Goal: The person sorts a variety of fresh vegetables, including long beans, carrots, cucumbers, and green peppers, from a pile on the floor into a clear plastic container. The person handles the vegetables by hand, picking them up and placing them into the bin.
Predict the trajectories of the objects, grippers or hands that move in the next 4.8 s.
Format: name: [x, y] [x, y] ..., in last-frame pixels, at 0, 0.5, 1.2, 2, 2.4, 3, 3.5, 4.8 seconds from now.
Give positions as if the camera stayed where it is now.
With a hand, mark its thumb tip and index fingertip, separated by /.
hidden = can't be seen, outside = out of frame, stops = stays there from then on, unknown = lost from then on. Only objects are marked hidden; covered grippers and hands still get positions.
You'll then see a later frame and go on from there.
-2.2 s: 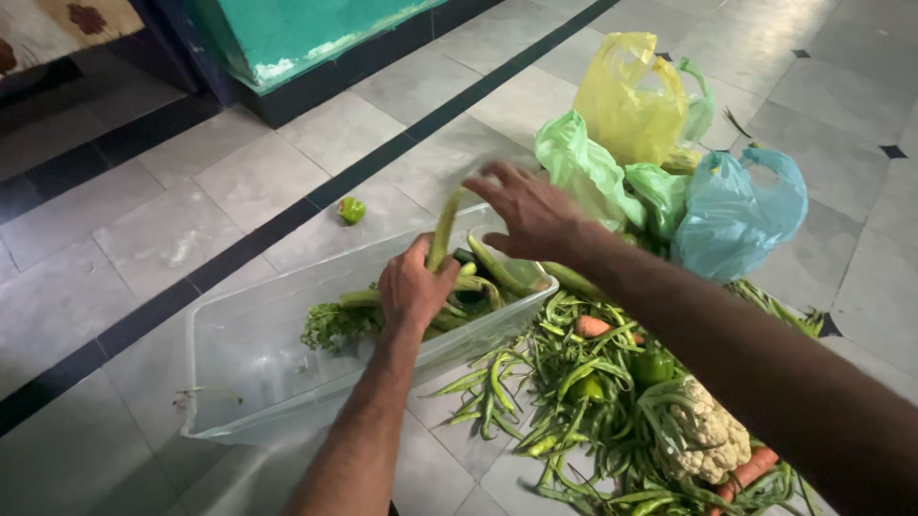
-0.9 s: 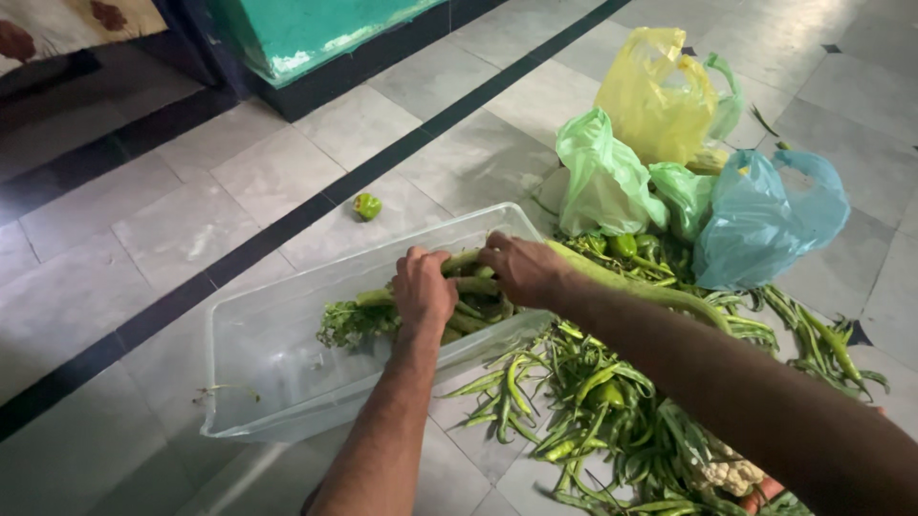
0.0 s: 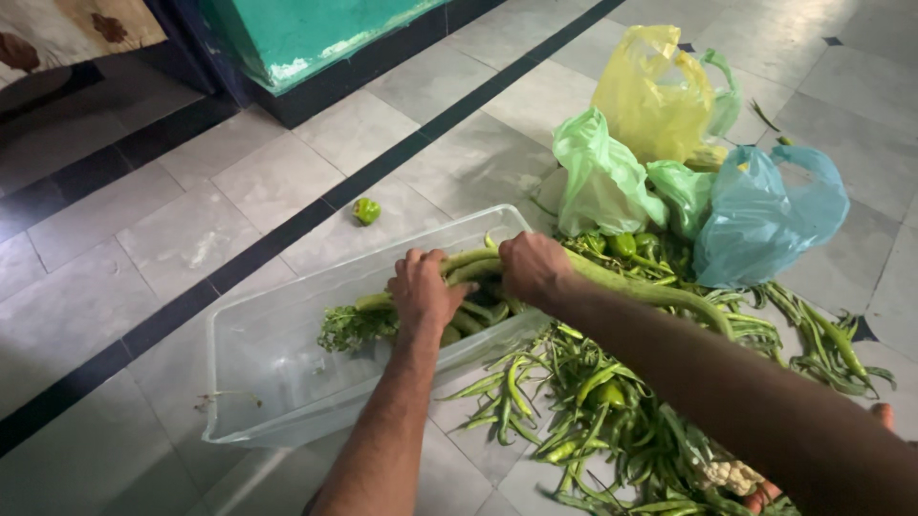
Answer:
thick orange carrot: [617, 334] [617, 334] [617, 334] [617, 334] [617, 335] [618, 337] hidden [635, 213]
orange carrot: hidden hidden hidden hidden [572, 293] [564, 295] hidden [599, 215]
left hand: [470, 287]/[445, 259] [463, 277]/[439, 254] [460, 279]/[446, 258] [631, 289]/[635, 280] [618, 315]/[618, 308] [586, 338]/[581, 332] [583, 296]/[578, 288] [619, 249]/[629, 250]
right hand: [514, 271]/[514, 266] [495, 271]/[498, 254] [500, 266]/[505, 264] [632, 293]/[639, 285] [618, 332]/[626, 317] [609, 340]/[620, 328] [602, 303]/[622, 305] [603, 220]/[609, 218]

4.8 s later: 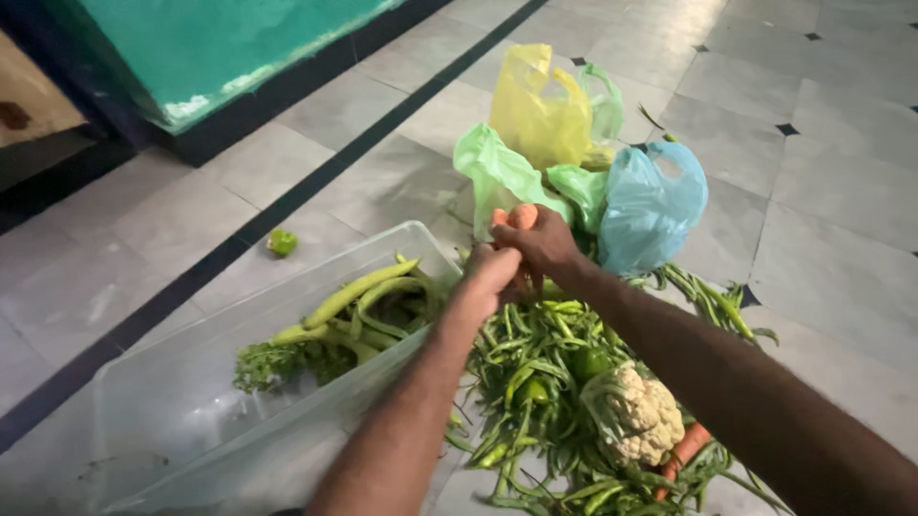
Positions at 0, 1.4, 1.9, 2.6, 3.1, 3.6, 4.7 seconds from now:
clear plastic container: [273, 376] [273, 376] [272, 349] [305, 354] [310, 350] [310, 349] [297, 360]
thick orange carrot: [524, 218] [316, 377] hidden hidden [306, 382] stops
orange carrot: [501, 222] [299, 393] hidden hidden hidden hidden [291, 401]
left hand: [521, 252]/[532, 252] [281, 382]/[281, 381] [311, 356]/[289, 380] [341, 416]/[307, 413] [288, 427]/[271, 429] [272, 407]/[252, 437] [501, 368]/[500, 352]
right hand: [498, 228]/[508, 224] [306, 353]/[316, 337] [347, 379]/[346, 327] [391, 380]/[392, 351] [381, 381]/[386, 340] [406, 361]/[420, 321] [523, 346]/[521, 323]

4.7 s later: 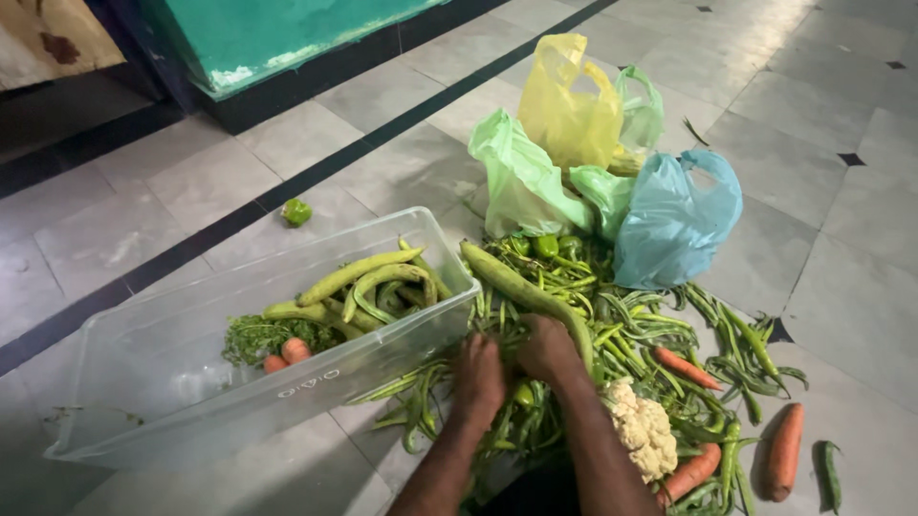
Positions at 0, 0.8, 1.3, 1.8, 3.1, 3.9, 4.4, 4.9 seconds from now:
small orange carrot: [687, 368] [687, 368] [687, 368] [746, 371] [729, 366] [728, 396] [732, 389] [739, 395]
long orange carrot: [688, 474] [688, 474] [715, 474] [735, 474] [841, 421] [740, 403] [750, 408] [740, 400]
tapered orange carrot: [785, 450] [785, 450] [785, 450] [785, 450] [785, 450] [800, 437] [754, 393] [754, 396]
left hand: [494, 360]/[495, 345] [648, 325]/[646, 305] [716, 401]/[718, 380] [710, 383]/[710, 361] [697, 319]/[704, 335] [723, 371]/[721, 366] [735, 376]/[738, 370] [726, 372]/[717, 356]
right hand: [519, 340]/[519, 317] [652, 318]/[657, 311] [713, 457]/[727, 404] [718, 468]/[744, 392] [843, 462]/[862, 449] [795, 472]/[821, 458] [790, 420]/[794, 419] [767, 410]/[790, 411]

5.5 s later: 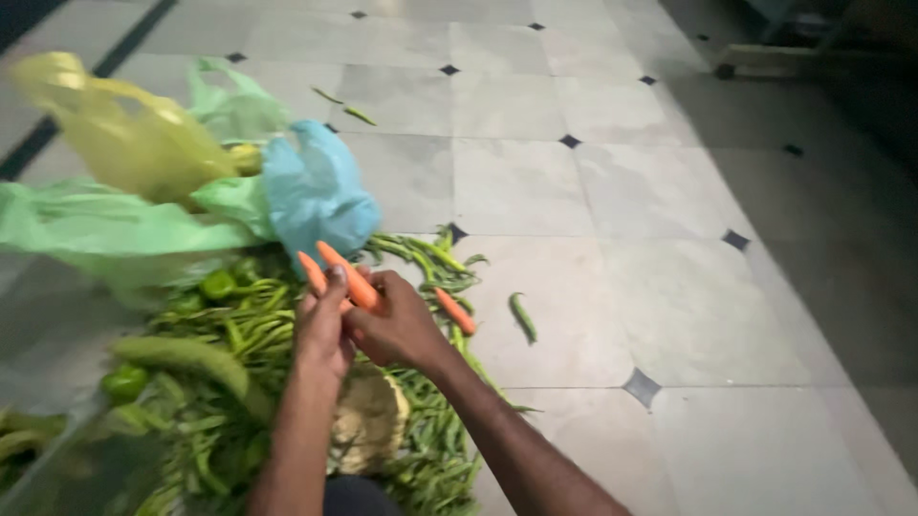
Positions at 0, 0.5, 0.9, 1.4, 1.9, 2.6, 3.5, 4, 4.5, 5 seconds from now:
long orange carrot: [317, 280] outside outside outside outside outside outside outside outside outside
tapered orange carrot: [349, 277] outside outside outside outside outside outside hidden hidden hidden
left hand: [338, 272]/[350, 265] outside outside outside outside outside outside outside outside outside
right hand: [353, 316]/[368, 290] outside outside outside outside outside outside outside outside outside

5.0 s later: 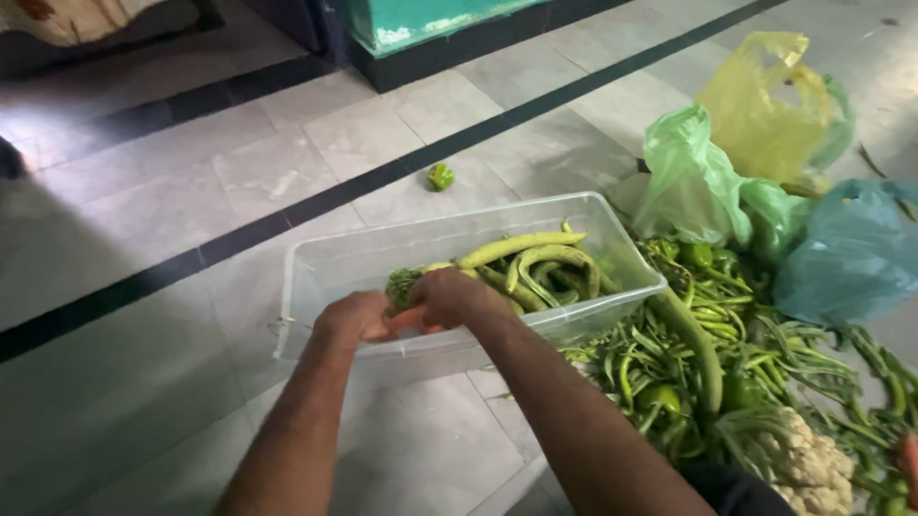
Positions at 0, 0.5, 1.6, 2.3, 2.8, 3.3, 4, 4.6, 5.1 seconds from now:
long orange carrot: [402, 321] hidden [382, 343] [406, 301] [400, 304] [396, 300] [374, 293] [382, 292] [388, 291]
left hand: [390, 326]/[385, 309] [390, 327]/[377, 312] [399, 344]/[394, 327] [411, 354]/[414, 343] [411, 355]/[415, 351] [381, 320]/[367, 306] [344, 342]/[335, 331] [362, 301]/[357, 294] [361, 306]/[362, 303]
right hand: [427, 322]/[417, 309] [430, 310]/[438, 304] [436, 331]/[438, 321] [438, 346]/[415, 318] [439, 351]/[423, 306] [402, 305]/[412, 296] [393, 307]/[396, 295] [388, 297]/[386, 295] [414, 318]/[390, 302]

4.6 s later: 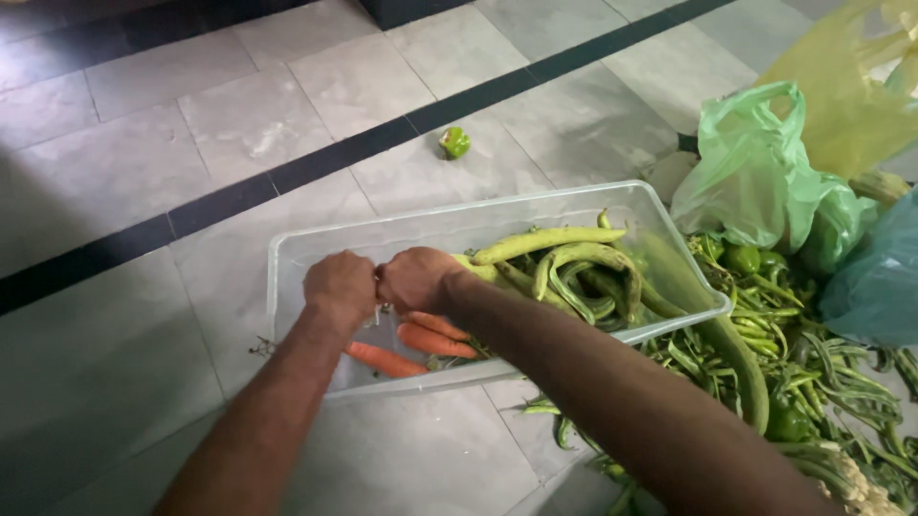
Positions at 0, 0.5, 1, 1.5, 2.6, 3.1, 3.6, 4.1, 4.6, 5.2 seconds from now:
thick orange carrot: [433, 341] [433, 341] [433, 341] [433, 341] [395, 323] [383, 328] [384, 319] stops
orange carrot: [386, 360] [386, 360] [386, 360] [386, 360] [386, 360] [386, 360] [386, 360] [386, 360] [387, 343] [392, 340]
long orange carrot: [391, 292] [398, 290] [379, 321] hidden hidden [374, 313] [379, 315] [371, 312] [378, 313] [377, 297]
tapered orange carrot: [439, 324] [439, 324] hidden hidden hidden [377, 293] [380, 294] [381, 295] [383, 296] hidden
left hand: [368, 301]/[363, 291] [367, 306]/[367, 300] [389, 324]/[366, 314] [385, 326]/[368, 312] [364, 325]/[359, 315] [352, 339]/[353, 327] [354, 351]/[379, 314] [337, 338]/[363, 306] [344, 342]/[353, 313] [347, 318]/[352, 300]
right hand: [398, 299]/[396, 295] [428, 327]/[401, 303] [399, 321]/[406, 313] [399, 307]/[404, 310] [388, 328]/[387, 322] [392, 339]/[388, 321] [422, 342]/[386, 311] [385, 330]/[375, 310] [429, 365]/[386, 351] [434, 352]/[390, 334]

